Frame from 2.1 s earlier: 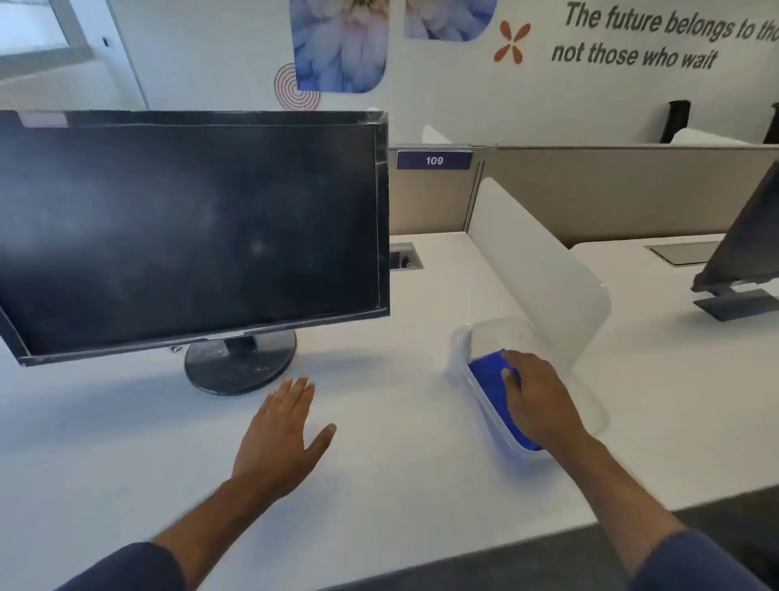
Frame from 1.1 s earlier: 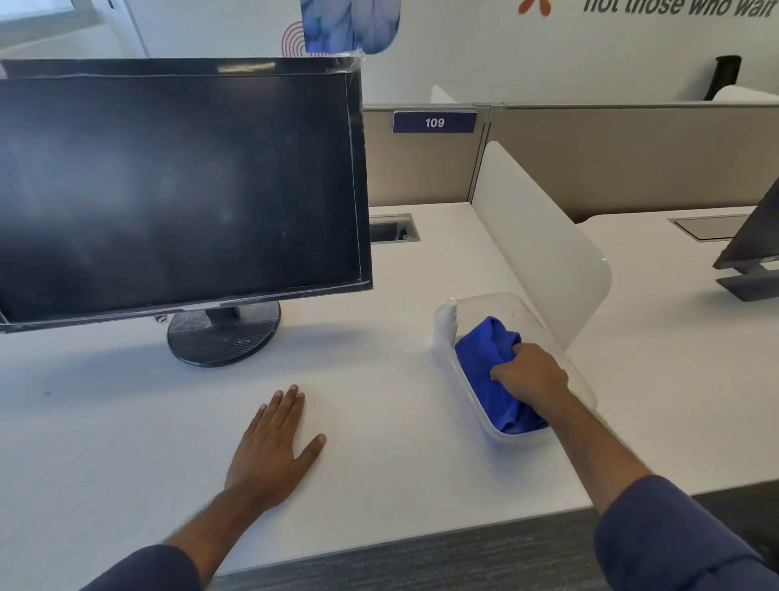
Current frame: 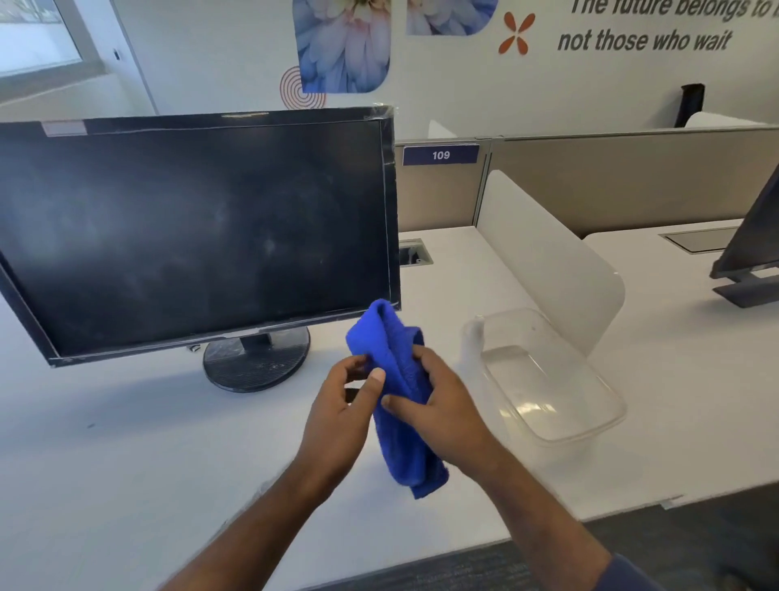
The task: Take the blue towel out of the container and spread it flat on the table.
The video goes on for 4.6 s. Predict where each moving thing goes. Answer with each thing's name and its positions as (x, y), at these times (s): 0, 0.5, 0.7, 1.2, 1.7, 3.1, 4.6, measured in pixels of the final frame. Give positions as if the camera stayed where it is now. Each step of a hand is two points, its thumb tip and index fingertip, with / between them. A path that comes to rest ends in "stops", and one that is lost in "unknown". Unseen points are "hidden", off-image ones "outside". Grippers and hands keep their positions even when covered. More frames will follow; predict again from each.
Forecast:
blue towel: (397, 392) (329, 432) (330, 433) (348, 448) (358, 459) (332, 443) (334, 457)
left hand: (374, 369)/(374, 355) (309, 385)/(334, 388) (313, 386)/(341, 385) (293, 388)/(314, 397) (297, 440)/(302, 432) (200, 423)/(214, 411) (302, 460)/(284, 416)
right hand: (382, 394)/(394, 357) (357, 408)/(371, 392) (337, 421)/(363, 375) (400, 400)/(394, 388) (399, 410)/(415, 382) (446, 362)/(440, 362) (459, 333)/(465, 313)

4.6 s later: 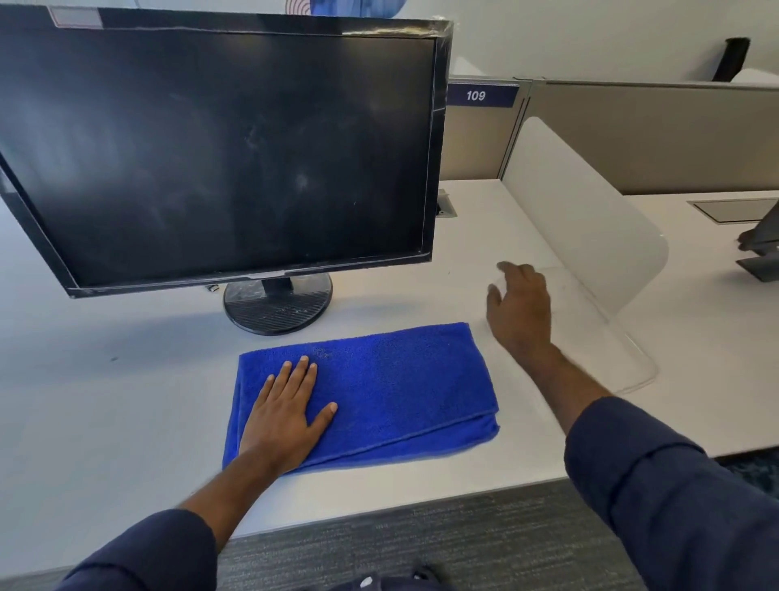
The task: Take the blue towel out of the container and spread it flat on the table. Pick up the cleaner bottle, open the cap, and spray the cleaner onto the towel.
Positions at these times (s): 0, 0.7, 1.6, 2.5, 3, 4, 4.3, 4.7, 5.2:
small white spray bottle: hidden (511, 272) (371, 378) (368, 369) (354, 326) (362, 296) (363, 300) (360, 319) (361, 356)
small clear bottle cap: hidden hidden (396, 346) (405, 319) (446, 286) (443, 271) (442, 271) stops
left hand: (331, 403)/(310, 360) (330, 405)/(309, 360) (394, 384)/(379, 343) (378, 364)/(381, 366) (365, 331)/(365, 318) (372, 312)/(372, 307) (373, 312)/(373, 308) (370, 312)/(371, 301) (377, 331)/(380, 333)
right hand: (495, 288)/(503, 268) (515, 266)/(521, 264) (384, 346)/(390, 359) (401, 317)/(401, 323) (442, 290)/(442, 288) (436, 270)/(447, 261) (448, 266)/(461, 257) (403, 298)/(402, 267) (349, 360)/(361, 298)

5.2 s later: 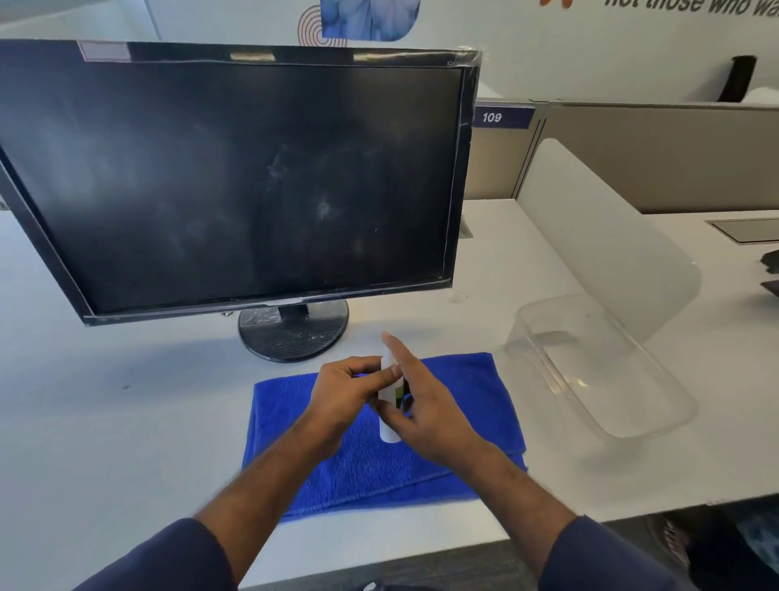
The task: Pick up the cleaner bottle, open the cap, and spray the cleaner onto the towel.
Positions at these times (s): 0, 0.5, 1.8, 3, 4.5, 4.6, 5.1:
small white spray bottle: (391, 400) (423, 402) (488, 432) (512, 420) (487, 287) (489, 287) (491, 292)
left hand: (402, 367)/(404, 368) (385, 383)/(388, 385) (319, 425)/(292, 386) (319, 424)/(292, 386) (318, 418)/(292, 380) stops
right hand: (372, 397)/(386, 332) (407, 415)/(414, 358) (474, 441)/(479, 393) (491, 427)/(509, 383) (479, 271)/(495, 267) (481, 271)/(500, 268) (480, 280)/(507, 272)

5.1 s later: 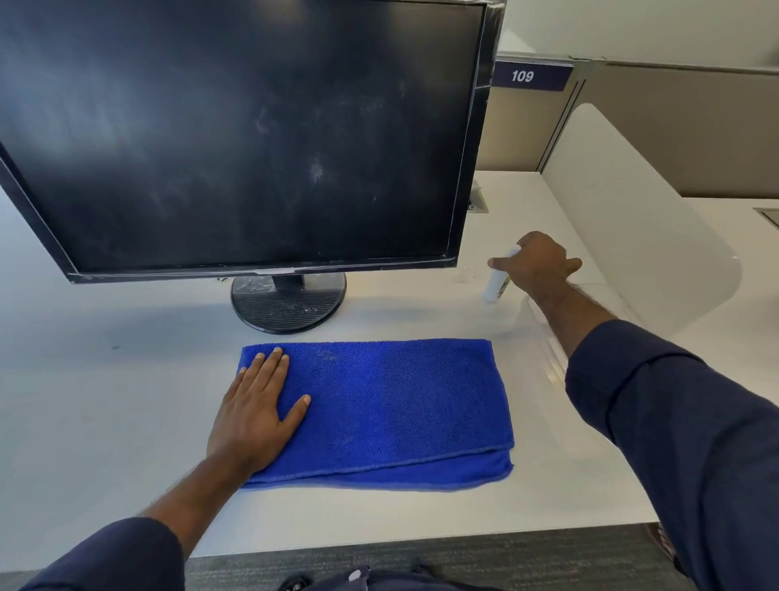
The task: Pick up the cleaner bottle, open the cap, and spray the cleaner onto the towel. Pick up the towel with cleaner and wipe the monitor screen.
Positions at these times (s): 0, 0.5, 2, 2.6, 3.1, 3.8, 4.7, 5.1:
blue towel: (376, 413) (376, 413) (360, 419) (343, 416) (384, 366) (384, 352) (402, 312) (381, 250)
left hand: (304, 393)/(281, 351) (303, 394)/(280, 351) (358, 372)/(352, 377) (326, 333)/(335, 338) (302, 326)/(294, 283) (312, 330)/(317, 324) (306, 390)/(312, 367) (153, 286)/(129, 234)
right hand: (488, 260)/(519, 254) (460, 301)/(476, 280) (403, 457)/(432, 500) (383, 405)/(370, 387) (440, 362)/(457, 300) (440, 325)/(431, 344) (405, 279)/(382, 292) (377, 203)/(373, 212)

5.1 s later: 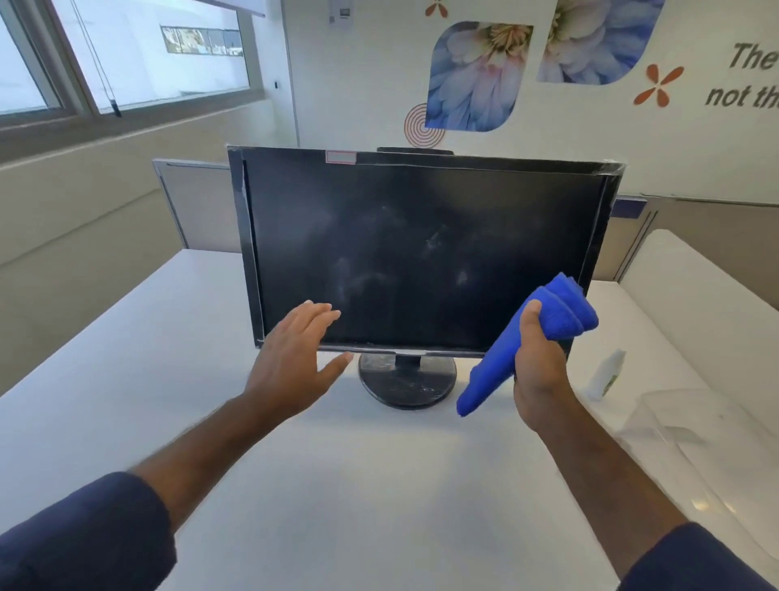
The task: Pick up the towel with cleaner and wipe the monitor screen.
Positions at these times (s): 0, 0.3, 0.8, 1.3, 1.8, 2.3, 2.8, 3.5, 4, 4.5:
blue towel: (523, 341) (510, 308) (506, 238) (476, 241) (362, 272) (363, 229) (353, 240) (321, 267) (345, 221) (316, 269)
left hand: (349, 354)/(335, 314) (303, 269)/(285, 223) (303, 184)/(280, 137) (282, 181)/(270, 141) (275, 186)/(267, 144) (280, 189)/(268, 142) (252, 182)/(248, 138) (270, 202)/(249, 144) (269, 198)/(249, 144) (263, 196)/(247, 145)
right hand: (536, 305)/(525, 312) (518, 276)/(507, 284) (466, 216)/(458, 238) (426, 250)/(454, 212) (311, 293)/(324, 252) (317, 222)/(346, 183) (318, 238)/(335, 196) (284, 281)/(281, 237) (315, 210)/(335, 169) (270, 276)/(273, 235)

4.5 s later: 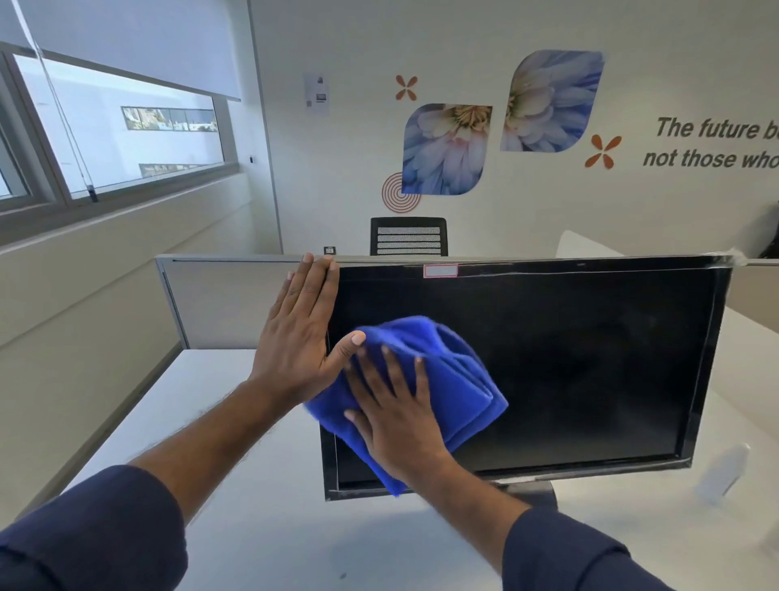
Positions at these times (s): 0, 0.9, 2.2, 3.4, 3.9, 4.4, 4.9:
blue towel: (408, 396) (404, 396) (419, 418) (506, 369) (526, 349) (530, 345) (632, 351)
left hand: (361, 323)/(331, 262) (359, 319)/(330, 261) (405, 306)/(384, 249) (511, 310)/(500, 245) (509, 312)/(489, 247) stops
right hand: (350, 408)/(352, 358) (347, 405)/(353, 355) (383, 425)/(374, 381) (471, 364)/(488, 317) (480, 339)/(506, 298) (497, 339)/(505, 293) (603, 327)/(638, 307)

